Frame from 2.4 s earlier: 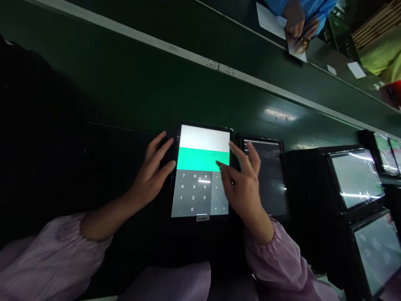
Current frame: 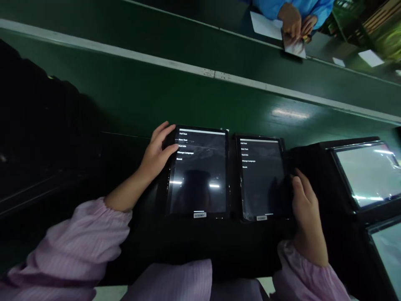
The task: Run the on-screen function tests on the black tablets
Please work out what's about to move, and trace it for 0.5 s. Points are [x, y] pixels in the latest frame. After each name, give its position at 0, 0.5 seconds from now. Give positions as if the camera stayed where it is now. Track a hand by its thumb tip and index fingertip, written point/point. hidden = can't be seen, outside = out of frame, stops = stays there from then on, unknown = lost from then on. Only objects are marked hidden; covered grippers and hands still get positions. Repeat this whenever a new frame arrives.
left hand: [176, 143]/[175, 127] [162, 147]/[164, 132]
right hand: [295, 174]/[292, 169] [292, 195]/[285, 186]

